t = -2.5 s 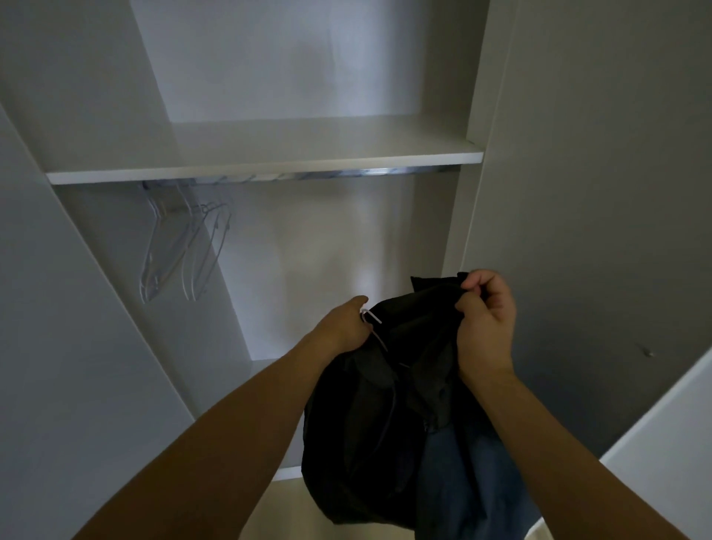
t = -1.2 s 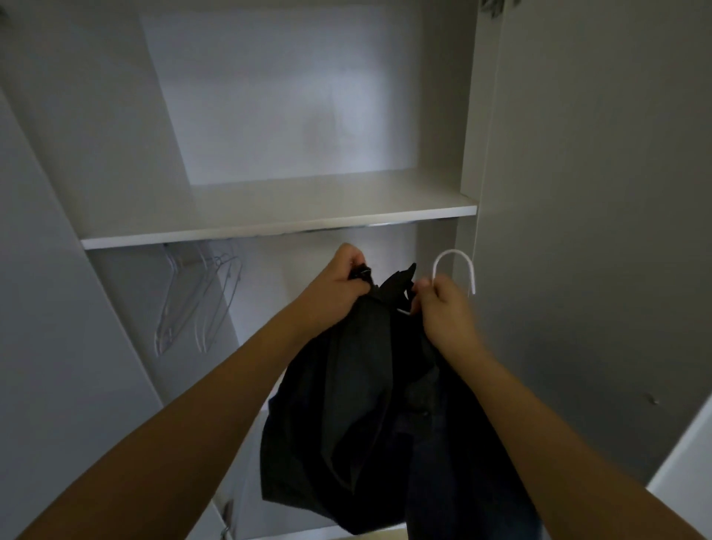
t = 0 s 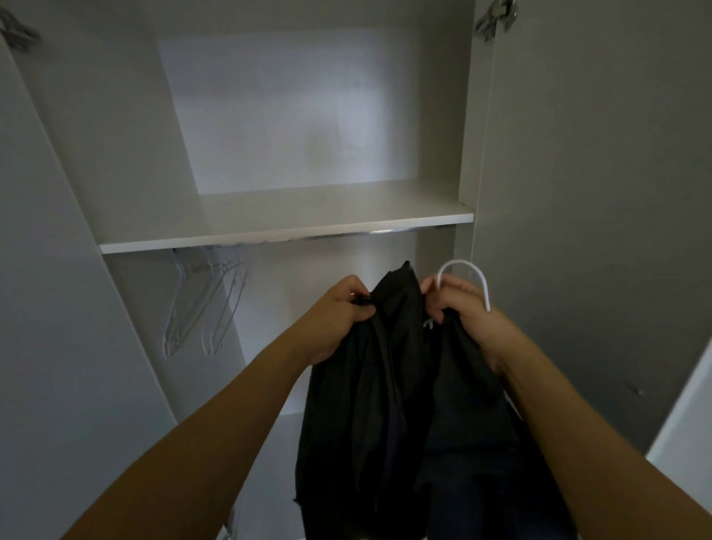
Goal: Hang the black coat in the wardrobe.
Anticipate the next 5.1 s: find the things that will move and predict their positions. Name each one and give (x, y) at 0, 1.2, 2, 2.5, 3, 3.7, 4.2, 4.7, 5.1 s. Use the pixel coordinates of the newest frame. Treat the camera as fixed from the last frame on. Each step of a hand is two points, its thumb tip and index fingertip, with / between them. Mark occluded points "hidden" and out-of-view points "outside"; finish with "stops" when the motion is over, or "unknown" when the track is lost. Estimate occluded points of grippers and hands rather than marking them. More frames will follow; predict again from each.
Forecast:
black coat: (417, 423) (454, 449) (470, 471) (454, 464) (451, 470) (452, 441) (414, 435) (422, 451) (426, 462)
white wire hanger: (443, 281) (464, 298) (463, 305) (461, 295) (444, 302) (452, 264) (462, 318) (441, 323) (435, 320)
left hand: (372, 309)/(370, 307) (386, 297)/(395, 294) (415, 313)/(422, 311) (399, 320)/(393, 314) (414, 330)/(397, 345) (440, 323)/(435, 309) (379, 243)/(382, 245) (365, 258)/(356, 254) (380, 316)/(328, 278)
right hand: (426, 305)/(422, 300) (440, 313)/(437, 325) (437, 320)/(436, 333) (437, 305)/(441, 322) (421, 313)/(420, 324) (430, 272)/(427, 280) (419, 316)/(430, 347) (409, 328)/(416, 342) (407, 324)/(421, 348)

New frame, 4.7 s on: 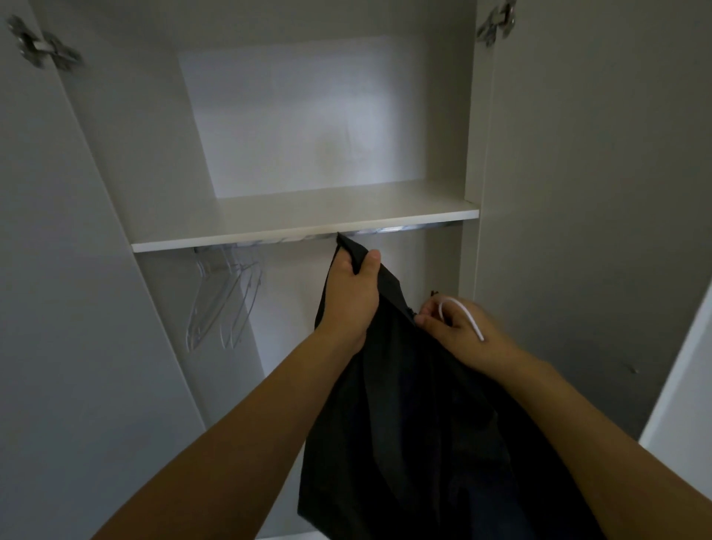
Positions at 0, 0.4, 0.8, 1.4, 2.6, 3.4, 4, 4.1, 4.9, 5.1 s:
black coat: (428, 423) (433, 435) (435, 433) (437, 437) (430, 414) (437, 409) (460, 395) (457, 400) (445, 399) (425, 394)
white wire hanger: (445, 307) (440, 306) (446, 299) (436, 287) (421, 267) (438, 267) (443, 243) (430, 250) (417, 279) (412, 276)
left hand: (375, 249)/(366, 246) (390, 303)/(341, 270) (342, 294)/(285, 277) (405, 306)/(393, 325) (388, 295)/(379, 312) (381, 319)/(376, 338) (389, 325)/(382, 327) (381, 333)/(377, 328) (377, 313)/(375, 318) (367, 297)/(360, 304)
right hand: (416, 313)/(423, 326) (414, 310)/(427, 331) (420, 307)/(424, 321) (413, 294)/(415, 308) (403, 278)/(407, 288) (427, 280)/(427, 287) (429, 254)/(428, 262) (417, 261)/(420, 272) (403, 243)/(398, 265) (398, 260)/(386, 275)

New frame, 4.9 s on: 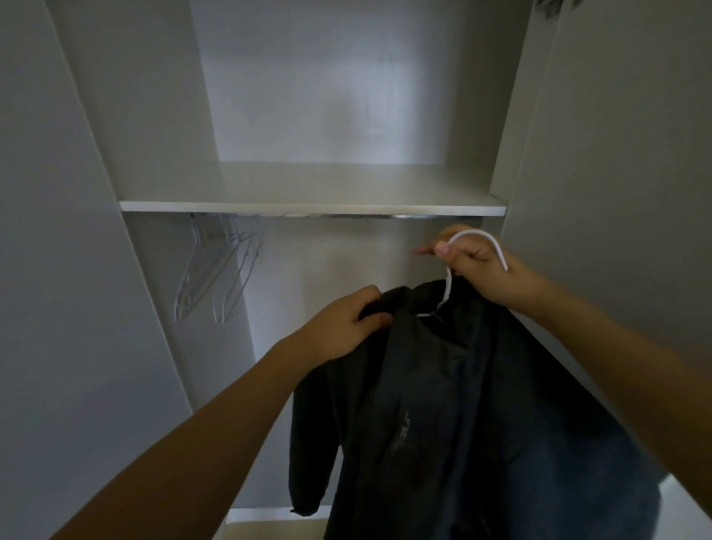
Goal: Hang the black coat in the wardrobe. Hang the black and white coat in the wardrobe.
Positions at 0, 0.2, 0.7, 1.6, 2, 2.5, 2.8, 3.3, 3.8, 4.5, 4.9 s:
black coat: (462, 423) (439, 416) (332, 427) (352, 330) (340, 333) (347, 385) stops
white wire hanger: (448, 284) (441, 279) (363, 305) (336, 234) stops
left hand: (388, 311)/(385, 316) (380, 293)/(371, 299) (278, 350)/(272, 334) (332, 283)/(335, 285) (336, 287)/(338, 293) (374, 310)/(367, 299) (410, 358)/(413, 345) outside unknown
right hand: (432, 238)/(424, 263) (424, 257)/(405, 271) (361, 266)/(356, 291) (339, 230)/(331, 228) (343, 252)/(343, 244) (416, 310)/(421, 294) (446, 388)/(457, 367) outside unknown

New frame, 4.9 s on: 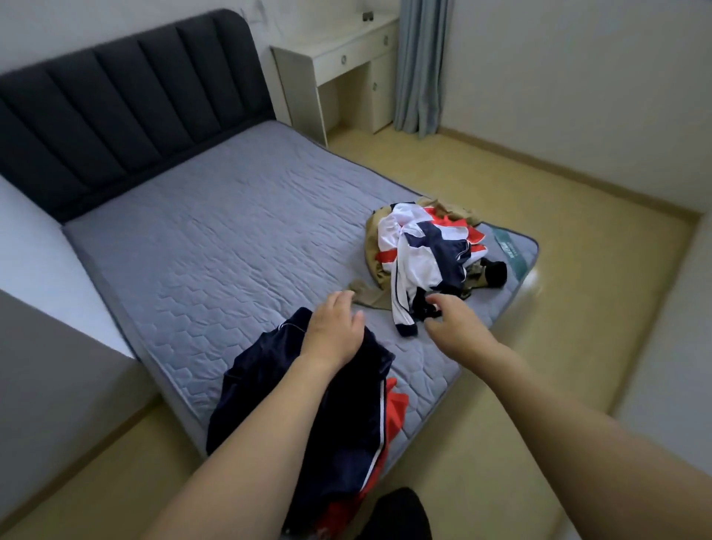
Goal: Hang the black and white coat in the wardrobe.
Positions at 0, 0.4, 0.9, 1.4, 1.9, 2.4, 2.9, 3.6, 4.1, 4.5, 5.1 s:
black and white coat: (426, 271) (426, 271) (426, 271) (425, 241) (395, 190) (352, 334) outside hidden hidden hidden hidden
left hand: (358, 311)/(350, 293) (392, 230)/(385, 230) (420, 228)/(412, 230) (411, 206)/(415, 202) (382, 97)/(376, 105) (365, 275)/(293, 325) outside unknown
right hand: (428, 320)/(427, 300) (470, 226)/(463, 223) (459, 218)/(451, 216) (443, 232)/(431, 212) (404, 158)/(377, 139) (212, 130)/(205, 162) unknown

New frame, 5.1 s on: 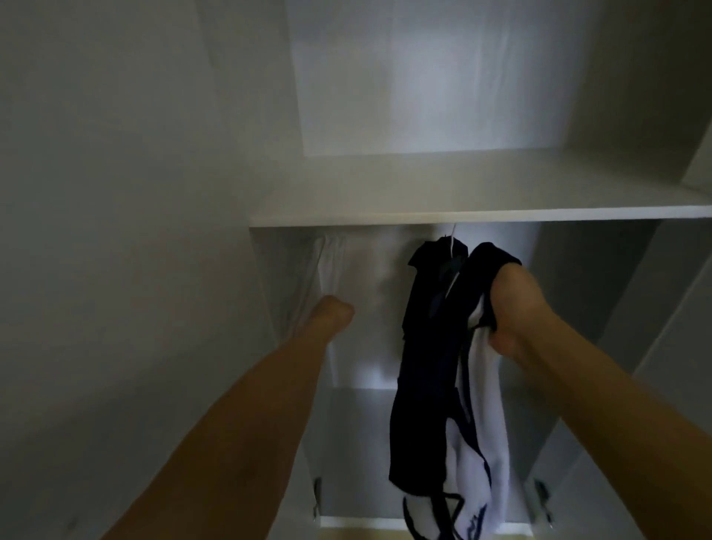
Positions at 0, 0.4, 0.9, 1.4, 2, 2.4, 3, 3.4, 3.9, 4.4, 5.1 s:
black and white coat: (456, 401) (428, 320) (462, 368) (528, 421) (591, 415) (643, 416) outside (661, 452) (659, 433) (679, 433) (655, 381)
white wire hanger: (332, 273) (349, 278) (373, 307) (547, 379) (602, 370) (623, 347) (699, 306) (706, 327) (659, 300) (630, 267) outside
left hand: (346, 315)/(343, 323) (353, 282)/(347, 285) (361, 305)/(363, 313) (482, 344)/(469, 374) (543, 349)/(542, 367) (535, 345)/(542, 301) (574, 422)/(584, 430) (469, 284)/(471, 298) (612, 265)/(599, 273) (608, 211)/(614, 232) (559, 348)/(574, 364)
right hand: (473, 280)/(469, 283) (449, 243)/(448, 250) (474, 276)/(467, 288) (518, 317)/(522, 319) (577, 280)/(579, 295) (629, 268)/(649, 304) outside outside (654, 292)/(657, 293) (620, 290)/(624, 278) outside

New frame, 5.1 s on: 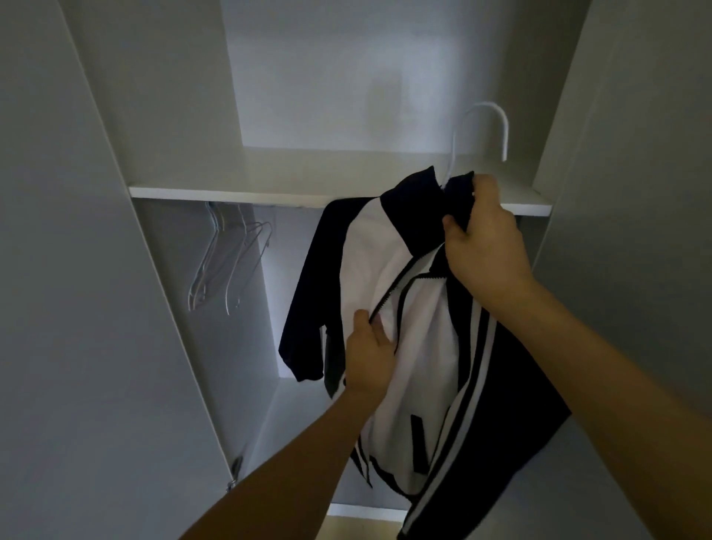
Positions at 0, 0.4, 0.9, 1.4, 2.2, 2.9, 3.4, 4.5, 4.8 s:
black and white coat: (417, 340) (448, 357) (458, 363) (454, 344) (440, 383) (418, 417) (402, 417) (409, 452) (422, 438)
white wire hanger: (447, 180) (452, 189) (491, 198) (514, 175) (519, 275) (454, 303) (456, 299) (458, 349) (456, 337)
left hand: (374, 316)/(381, 329) (425, 336)/(423, 309) (439, 350)/(438, 362) (439, 364)/(426, 340) (391, 271)/(397, 247) (401, 307)/(400, 307) (402, 317)/(406, 312) (412, 337)/(411, 335) (422, 339)/(417, 345)
right hand: (448, 215)/(452, 197) (466, 228)/(472, 195) (498, 241)/(460, 234) (519, 223)/(478, 219) (492, 315)/(476, 295) (435, 332)/(432, 350) (438, 321)/(424, 332) (449, 402)/(433, 365) (419, 397)/(421, 344)

